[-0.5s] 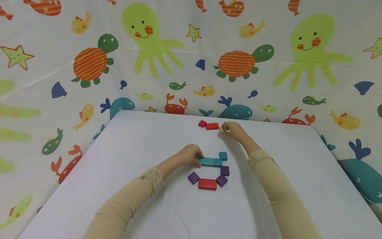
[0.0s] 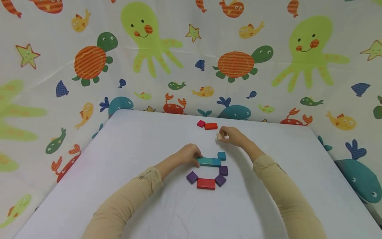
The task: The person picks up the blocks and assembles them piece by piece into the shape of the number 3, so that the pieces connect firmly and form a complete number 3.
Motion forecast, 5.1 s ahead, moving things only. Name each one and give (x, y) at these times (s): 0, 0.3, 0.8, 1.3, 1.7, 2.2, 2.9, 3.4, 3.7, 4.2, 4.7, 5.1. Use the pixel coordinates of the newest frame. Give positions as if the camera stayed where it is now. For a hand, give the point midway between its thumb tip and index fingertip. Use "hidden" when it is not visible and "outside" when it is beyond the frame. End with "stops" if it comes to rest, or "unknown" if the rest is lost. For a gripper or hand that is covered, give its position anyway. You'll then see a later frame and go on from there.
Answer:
small natural wood block: (220, 137) (219, 140) (219, 144) (217, 146) stops
right hand: (217, 137) (217, 141) (217, 144) stops

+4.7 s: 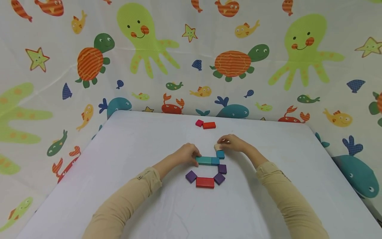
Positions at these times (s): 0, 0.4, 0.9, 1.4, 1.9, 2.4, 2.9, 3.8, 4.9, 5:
left hand: (197, 162) (197, 162) (198, 162) (199, 155) (196, 144) (196, 137) (190, 128) (196, 122) (193, 128) (193, 128)
right hand: (215, 145) (214, 144) (214, 144) (213, 143) (213, 141) (214, 135) (214, 129) (210, 126) (210, 129) (211, 129)

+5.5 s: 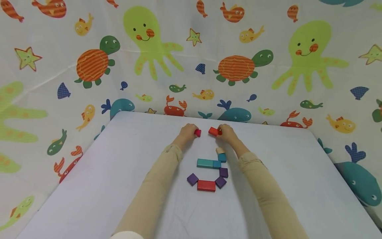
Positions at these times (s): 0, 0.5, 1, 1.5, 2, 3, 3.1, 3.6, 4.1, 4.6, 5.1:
red-orange rectangular block: (215, 132) (216, 133) (218, 136) (214, 140) (209, 141) (207, 145) stops
small pink block: (198, 133) (195, 135) (196, 140) (193, 143) (188, 146) (189, 149) (189, 149) (189, 149) (195, 147) (196, 147) (198, 148)
left hand: (194, 133) (192, 136) (193, 142) (190, 146) (185, 149) (184, 153) (185, 152) (186, 152) (191, 150) stops
right hand: (215, 133) (215, 135) (217, 137) (214, 141) (209, 142) (207, 145) stops

